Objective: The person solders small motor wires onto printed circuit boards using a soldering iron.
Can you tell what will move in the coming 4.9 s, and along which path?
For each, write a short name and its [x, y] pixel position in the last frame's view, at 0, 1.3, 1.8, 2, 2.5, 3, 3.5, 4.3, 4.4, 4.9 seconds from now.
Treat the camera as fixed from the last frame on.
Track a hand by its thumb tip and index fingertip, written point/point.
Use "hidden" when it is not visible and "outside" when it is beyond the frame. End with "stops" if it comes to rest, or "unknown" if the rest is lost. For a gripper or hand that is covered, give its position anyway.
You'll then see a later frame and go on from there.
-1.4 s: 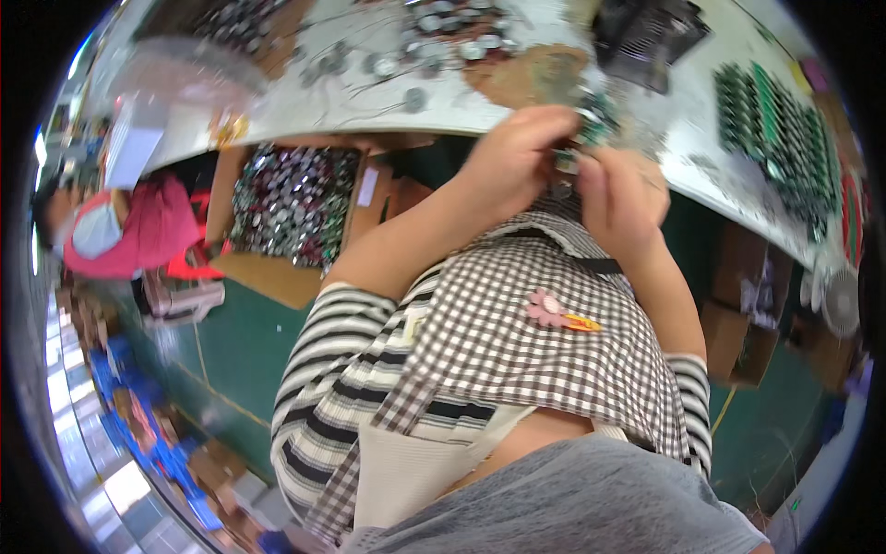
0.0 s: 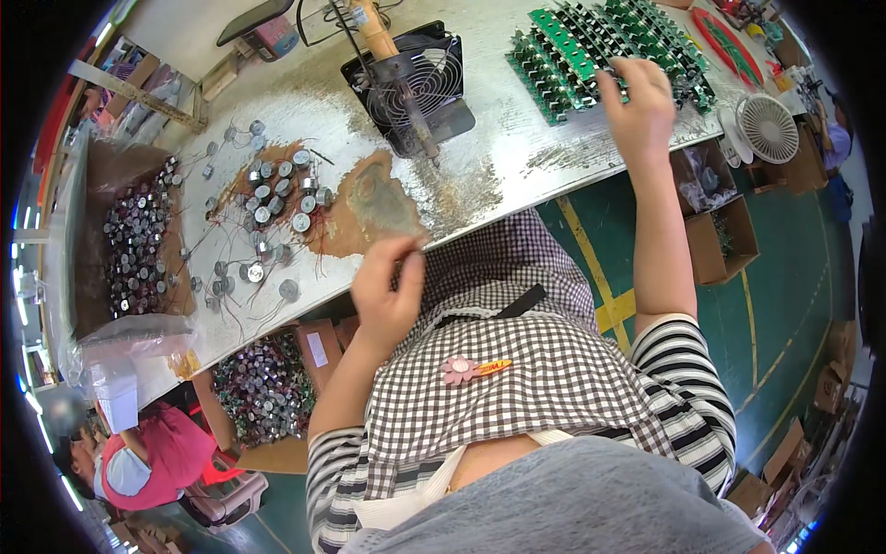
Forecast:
green circuit board strip: [570, 53] [597, 30] [460, 188] [455, 190] [436, 205] [482, 160] [499, 141] [482, 124] stops
left hand: [412, 256]/[412, 241] [454, 243]/[457, 233] [467, 214]/[475, 208] [457, 224]/[451, 216] [422, 229]/[415, 229] [276, 192]/[276, 185] [395, 198]/[400, 196] [449, 181]/[449, 181] [446, 181]/[447, 177] [439, 182]/[439, 181]
right hand: [609, 69]/[611, 61] [652, 54]/[648, 36] [505, 238]/[489, 223] [490, 237]/[478, 223] [463, 233]/[463, 228] [499, 192]/[496, 188] [516, 177]/[520, 176] [490, 176]/[502, 176] [490, 175]/[502, 176] [484, 180]/[497, 181]

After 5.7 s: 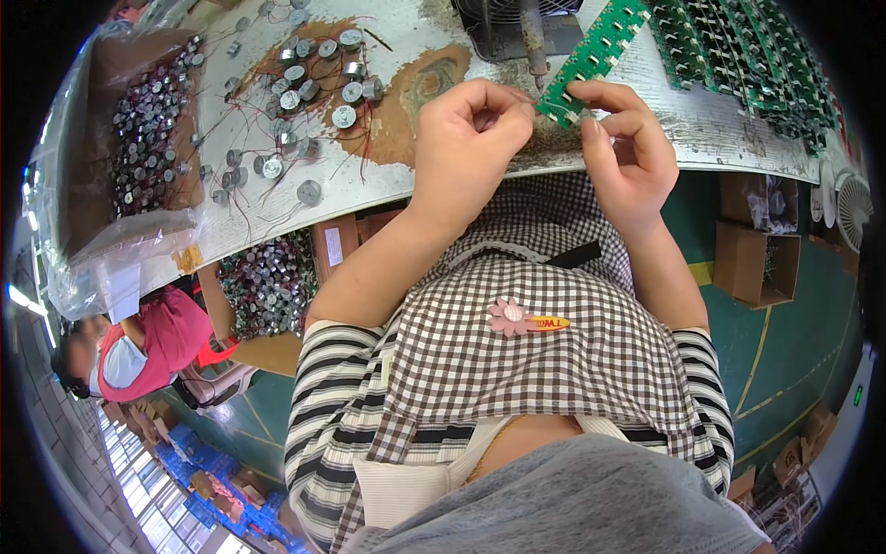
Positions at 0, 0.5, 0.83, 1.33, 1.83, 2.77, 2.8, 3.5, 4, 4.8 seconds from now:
green circuit board strip: [594, 61] [594, 64] [593, 63] [591, 65] [585, 55] [589, 85] [588, 85] [584, 76] stops
small silver wired motor: hidden hidden hidden hidden hidden [357, 41] [377, 104] hidden hidden hidden
left hand: [528, 111]/[529, 111] [525, 107]/[524, 110] [523, 94]/[520, 100] [523, 100]/[518, 106] [528, 111]/[519, 112] [342, 51]/[339, 43] [373, 69]/[365, 59] [525, 113]/[515, 113] [537, 105]/[529, 103] [526, 106]/[520, 109]
right hand: [582, 124]/[596, 130] [580, 126]/[597, 132] [576, 120]/[591, 124] [573, 123]/[588, 128] [571, 122]/[584, 126] [599, 104]/[599, 109] [598, 105]/[598, 110] [573, 117]/[587, 121] [577, 120]/[591, 125] [570, 124]/[588, 128]

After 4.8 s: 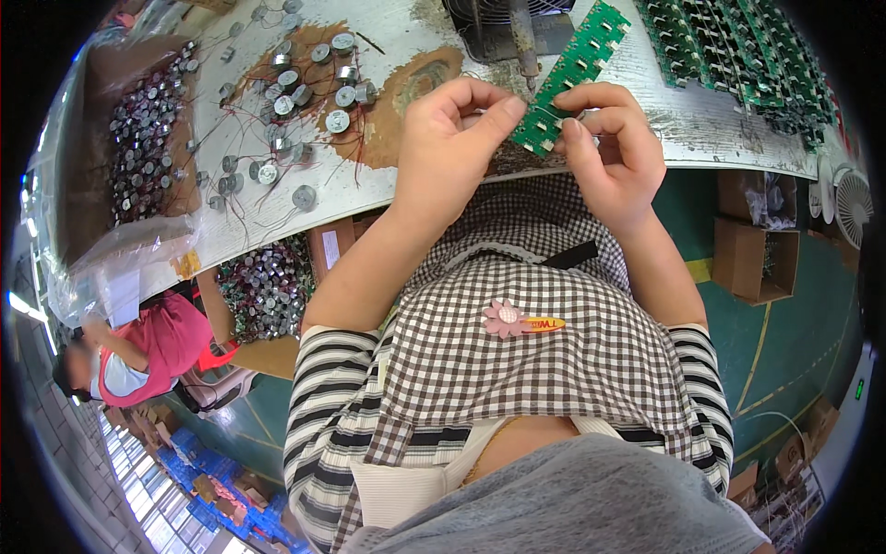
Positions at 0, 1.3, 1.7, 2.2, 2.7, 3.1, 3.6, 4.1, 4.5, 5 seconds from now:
green circuit board strip: [570, 78] [578, 68] [575, 86] [567, 94] [567, 98] [557, 93] [565, 85] [560, 89] stops
small silver wired motor: hidden hidden hidden hidden [350, 71] [477, 187] [481, 125] [476, 130] hidden hidden
left hand: [519, 108]/[513, 110] [528, 104]/[517, 103] [523, 119]/[513, 119] [255, 66]/[249, 61] [284, 51]/[278, 23] [491, 105]/[492, 109] [519, 109]/[512, 106] [518, 117]/[511, 113] stops
right hand: [563, 125]/[581, 129] [564, 112]/[579, 116] [575, 111]/[584, 113] [588, 99]/[590, 106] [586, 102]/[588, 109] [568, 116]/[578, 118] [567, 115]/[580, 118] [555, 123]/[569, 123] stops

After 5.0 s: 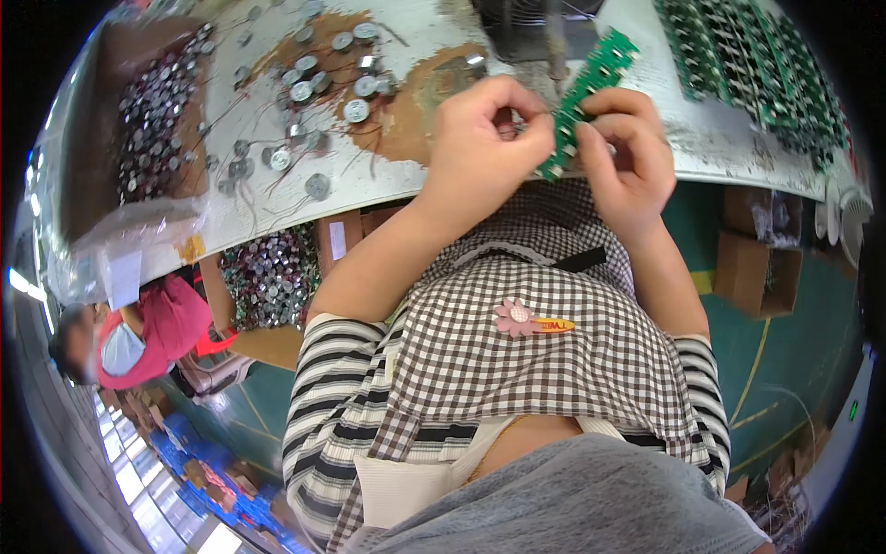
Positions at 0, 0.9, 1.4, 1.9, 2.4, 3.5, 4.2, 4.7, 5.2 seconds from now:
green circuit board strip: [584, 102] [582, 121] [581, 125] [570, 122] [577, 113] [576, 115] [569, 138] [567, 142] [561, 140]
small silver wired motor: hidden hidden [233, 72] [475, 167] hidden hidden [435, 103] stops
small silver wired motor: [385, 84] [385, 84] [385, 84] [385, 84] [385, 84] [385, 84] [385, 84] [416, 105] [458, 136]
left hand: [550, 126]/[541, 120] [263, 104]/[262, 76] [226, 81]/[220, 57] [496, 103]/[501, 103] [545, 109]/[536, 111] [551, 117]/[541, 118] [370, 64]/[356, 53] [371, 71]/[368, 66] [438, 81]/[432, 41]
right hand: [583, 128]/[596, 130] [618, 114]/[615, 117] [613, 116]/[613, 120] [596, 126]/[603, 128] [591, 128]/[599, 127] [583, 121]/[597, 123] [619, 120]/[618, 121] [608, 119]/[610, 121] [600, 125]/[606, 129]

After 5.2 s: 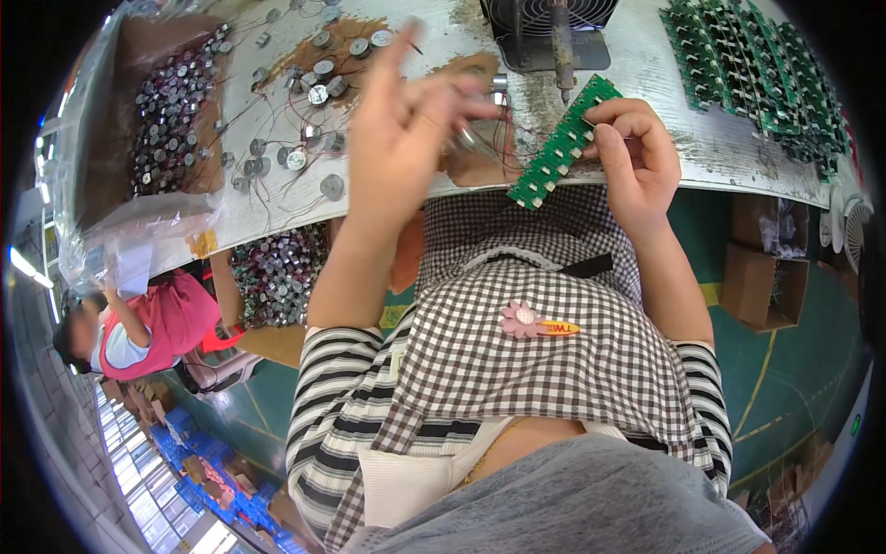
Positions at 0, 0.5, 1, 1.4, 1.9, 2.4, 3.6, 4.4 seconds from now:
left hand: [445, 86]/[439, 48] [545, 129]/[537, 132] [557, 130]/[550, 126] [553, 123]/[545, 121] [546, 126]/[538, 126] [553, 128]/[546, 125] [564, 134]/[556, 127] [384, 103]/[389, 94]
right hand: [601, 128]/[607, 131] [583, 140]/[591, 139] [591, 133]/[601, 134] [586, 130]/[596, 131] [585, 138]/[594, 138] [585, 134]/[595, 135] [598, 127]/[609, 126] [639, 103]/[638, 112]

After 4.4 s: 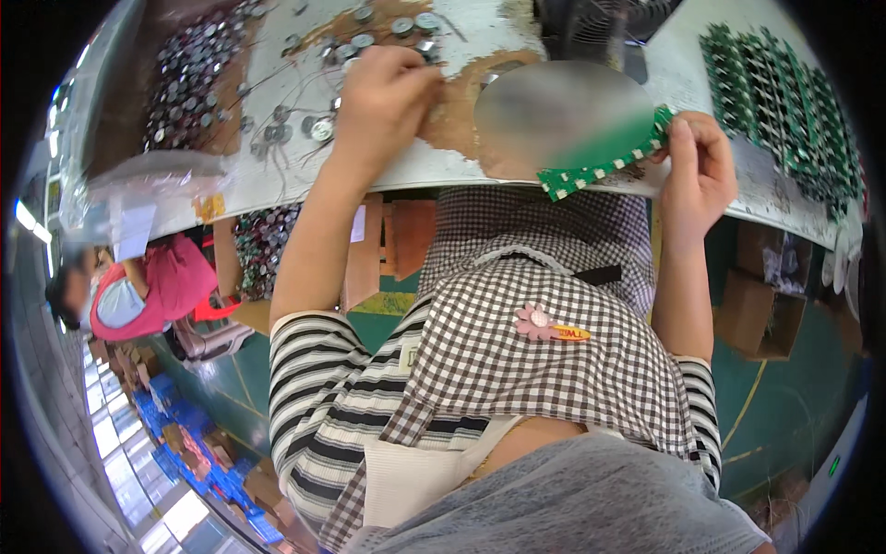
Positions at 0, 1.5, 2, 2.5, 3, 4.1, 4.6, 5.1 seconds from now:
green circuit board strip: [609, 157] [588, 155] [588, 159] [583, 168] [585, 162] [588, 172] [582, 170] [577, 171]
small silver wired motor: [416, 93] [416, 93] [416, 93] [416, 93] [416, 93] [416, 93] [443, 112] [479, 140]
left hand: [423, 85]/[429, 77] [597, 116]/[591, 115] [594, 125]/[586, 125] [592, 133]/[589, 129] [591, 128]/[584, 130] [469, 83]/[448, 65] [390, 52]/[384, 46] [468, 60]/[470, 56]
right hand: [673, 123]/[672, 131] [627, 135]/[631, 130] [625, 139]/[632, 136] [622, 144]/[627, 142] [622, 137]/[629, 134] [629, 146]/[632, 143] [624, 141]/[628, 137] [626, 145]/[634, 150]

